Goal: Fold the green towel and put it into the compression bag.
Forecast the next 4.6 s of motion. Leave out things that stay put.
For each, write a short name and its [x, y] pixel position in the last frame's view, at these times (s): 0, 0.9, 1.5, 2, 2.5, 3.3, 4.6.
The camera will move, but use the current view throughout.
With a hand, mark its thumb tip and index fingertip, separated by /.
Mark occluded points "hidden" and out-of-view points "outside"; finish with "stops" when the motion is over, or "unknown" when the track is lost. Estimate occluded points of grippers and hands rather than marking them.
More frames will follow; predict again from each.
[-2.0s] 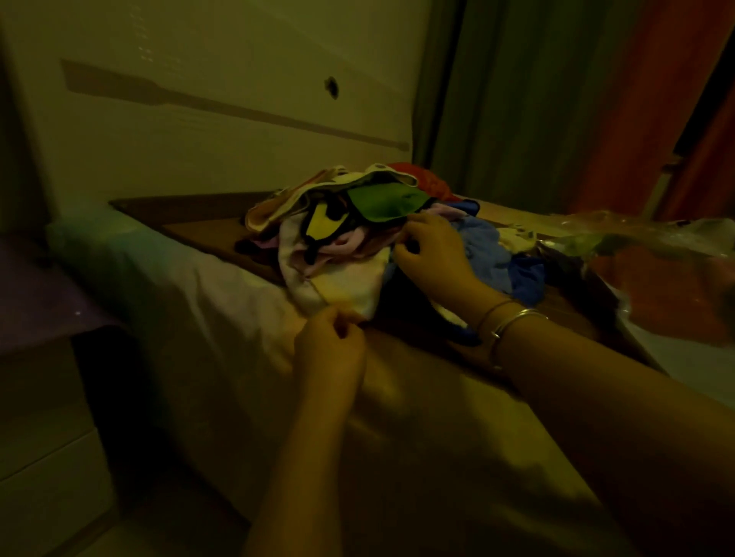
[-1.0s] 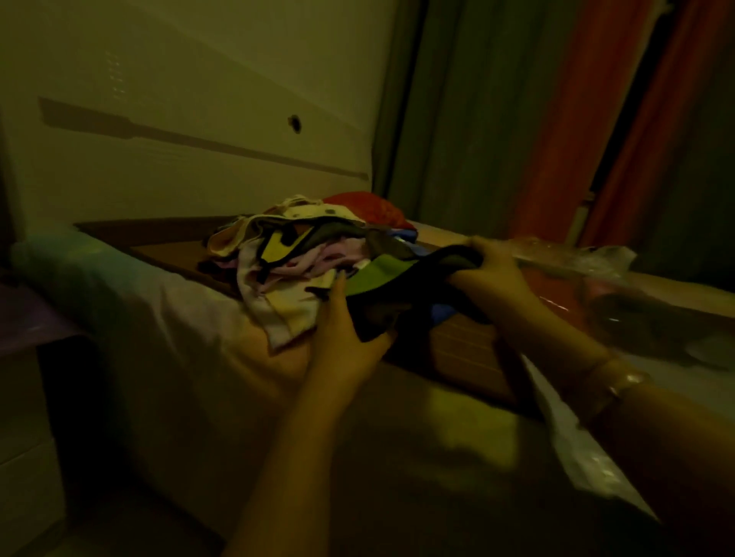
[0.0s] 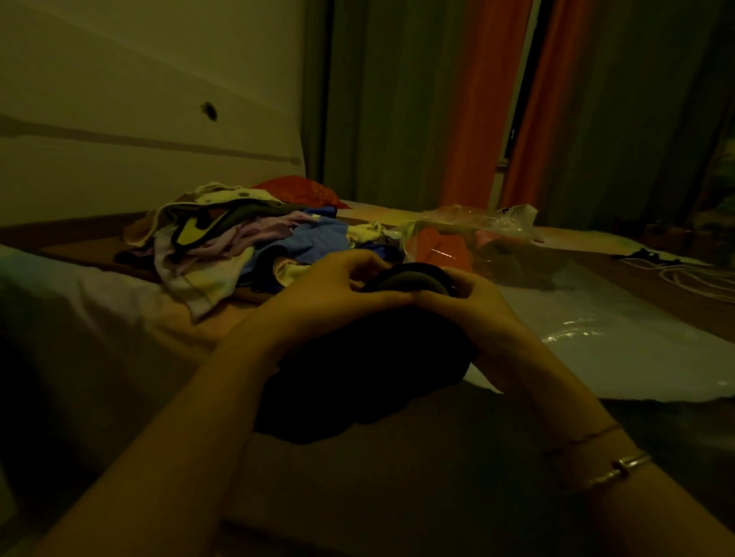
green towel with dark edging: [367, 356] [372, 376] [352, 393] [360, 428] [341, 410] [314, 371] [369, 352]
left hand: [412, 293]/[404, 280] [343, 269]/[344, 258] [260, 257]/[236, 245] [364, 298]/[363, 294] [354, 271]/[361, 278] [270, 261]/[281, 251] [299, 289]/[302, 256]
right hand: [409, 293]/[405, 274] [392, 289]/[389, 281] [453, 322]/[451, 312] [374, 316]/[368, 298] [351, 271]/[367, 279] [369, 295]/[377, 302] [431, 284]/[427, 279]

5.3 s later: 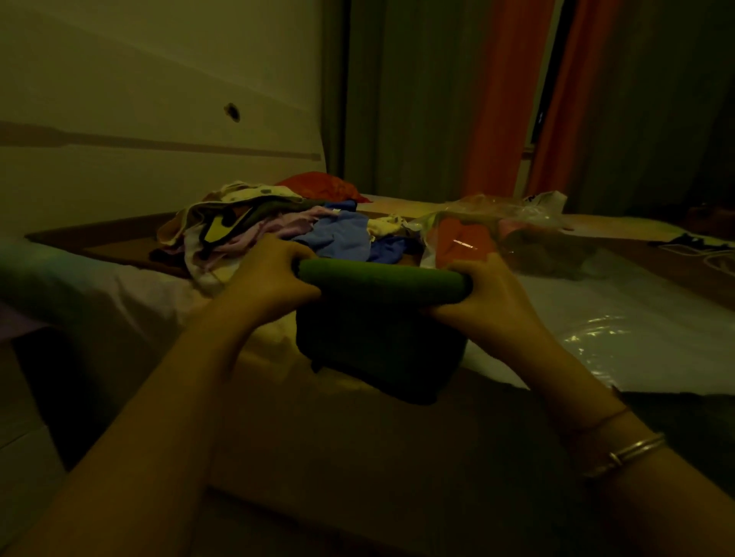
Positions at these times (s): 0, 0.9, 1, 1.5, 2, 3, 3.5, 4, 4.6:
green towel with dark edging: [382, 324] [602, 382] [615, 371] [644, 307] [572, 337] [578, 319] [459, 256] [449, 247] [454, 242]
clear plastic compression bag: [568, 308] [568, 308] [568, 308] [568, 308] [592, 286] [586, 296] [531, 307] [515, 302] [512, 305]
left hand: [317, 287]/[318, 283] [618, 329]/[597, 304] [638, 329]/[620, 304] [574, 281]/[575, 270] [546, 314]/[573, 259] [473, 301]/[496, 302] [417, 232]/[407, 244] [415, 242]/[412, 254] [417, 251]/[411, 261]
right hand: [414, 305]/[429, 291] [659, 365]/[647, 335] [680, 360]/[678, 336] [687, 311]/[714, 277] [574, 349]/[571, 328] [520, 311]/[517, 296] [472, 238]/[468, 232] [435, 236]/[468, 218] [416, 246]/[426, 228]

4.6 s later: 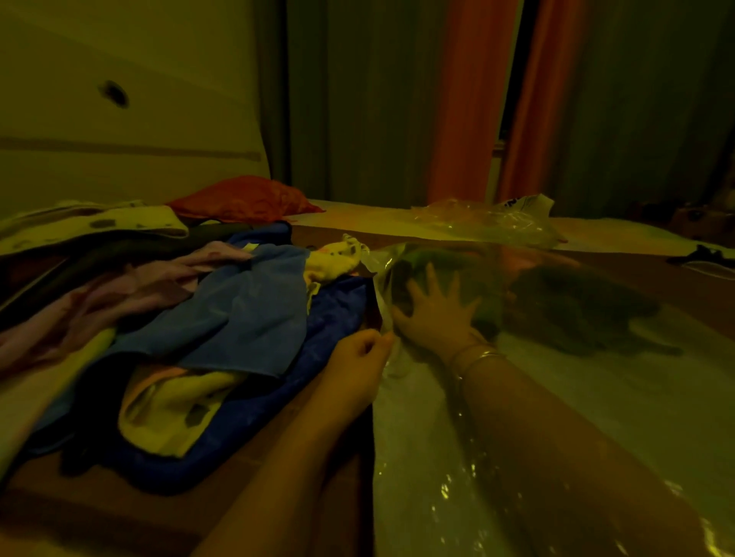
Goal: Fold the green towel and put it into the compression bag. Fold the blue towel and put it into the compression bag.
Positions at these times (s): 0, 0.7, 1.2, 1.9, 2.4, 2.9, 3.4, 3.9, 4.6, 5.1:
green towel with dark edging: [446, 293] [459, 299] stops
blue towel: [235, 316] [235, 316] [235, 316] [235, 316] [152, 354] [149, 431] [197, 550] outside outside outside
clear plastic compression bag: [534, 379] [620, 422] [616, 405] stops
left hand: [392, 331]/[381, 359] outside outside outside outside/[9, 536] outside unknown
right hand: [386, 304]/[400, 270] outside unknown

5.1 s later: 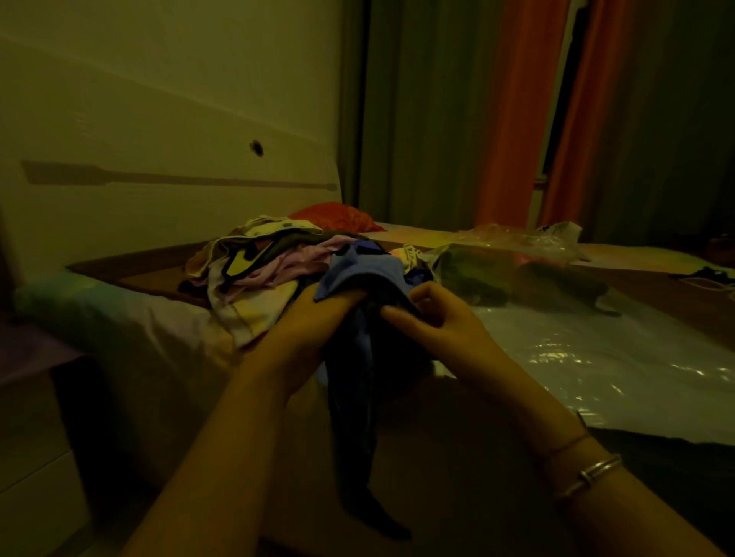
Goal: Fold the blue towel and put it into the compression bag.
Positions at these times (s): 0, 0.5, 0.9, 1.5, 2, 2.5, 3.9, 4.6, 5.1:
blue towel: [367, 339] [352, 354] [385, 419] [365, 379] [394, 409] [364, 401] [400, 429] [374, 434] [394, 468]
left hand: [368, 281]/[374, 273] [317, 285]/[322, 280] [436, 340]/[430, 303] [340, 274]/[333, 284] [421, 306]/[418, 290] [366, 285]/[366, 293] [384, 296]/[410, 309] [357, 300]/[378, 304] [350, 278]/[367, 277]
right hand: [382, 316]/[392, 311] [427, 289]/[435, 300] [426, 291]/[430, 291] [446, 321]/[447, 327] [451, 281]/[429, 274] [386, 358]/[401, 339] [403, 305]/[404, 317] [423, 364]/[439, 384] [542, 499]/[525, 493]

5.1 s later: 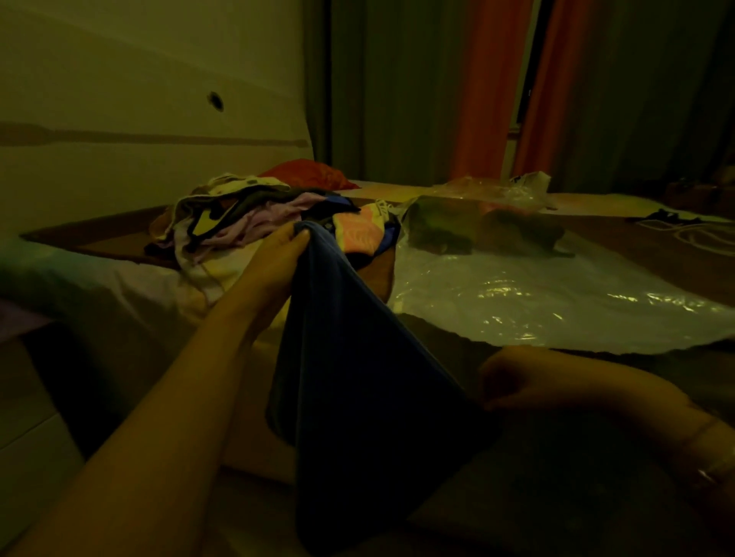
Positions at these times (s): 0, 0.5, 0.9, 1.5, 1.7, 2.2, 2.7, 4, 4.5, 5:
blue towel: [362, 396] [366, 373] [384, 388] [370, 370] [375, 380] [414, 383] [349, 381] [407, 394] [370, 347] [389, 389]
left hand: [309, 226]/[327, 224] [375, 229]/[392, 235] [385, 221]/[402, 219] [373, 217]/[376, 211] [338, 219]/[340, 212] [300, 263]/[324, 257] [319, 248]/[356, 245] [411, 257]/[413, 244] [384, 290]/[388, 253] [393, 319]/[421, 286]
right hand: [485, 406]/[471, 404] [407, 328]/[422, 287] [390, 321]/[417, 290] [431, 349]/[429, 335] [438, 330]/[445, 314] [455, 320]/[444, 304] [463, 346]/[455, 344] [449, 267]/[428, 241] [424, 271]/[412, 232] [417, 284]/[405, 270]

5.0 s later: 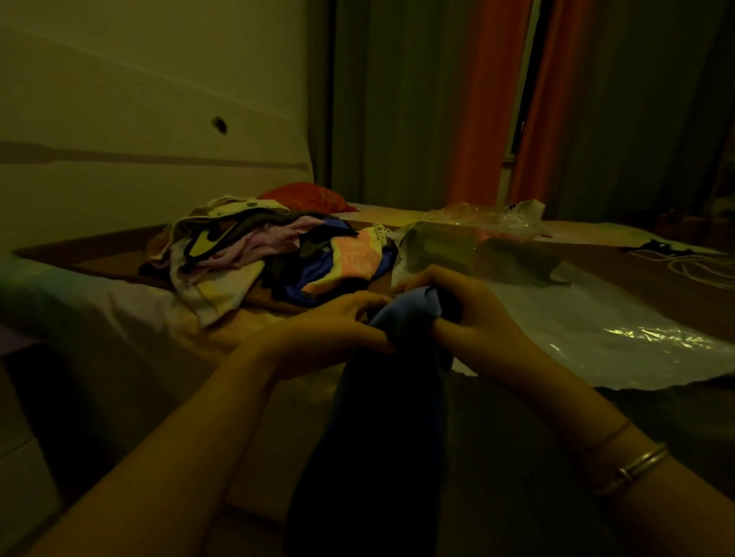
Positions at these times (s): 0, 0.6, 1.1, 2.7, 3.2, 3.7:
blue towel: [385, 425] [421, 428] [388, 386] [406, 346] [408, 349] [445, 347]
left hand: [390, 350]/[418, 317] [410, 301]/[418, 300] [337, 267]/[353, 270] [360, 261]/[367, 228] unknown
right hand: [415, 315]/[403, 302] [404, 307]/[403, 306] [431, 323]/[446, 312] [473, 273]/[507, 255] [439, 328]/[451, 309] [490, 306]/[483, 296]

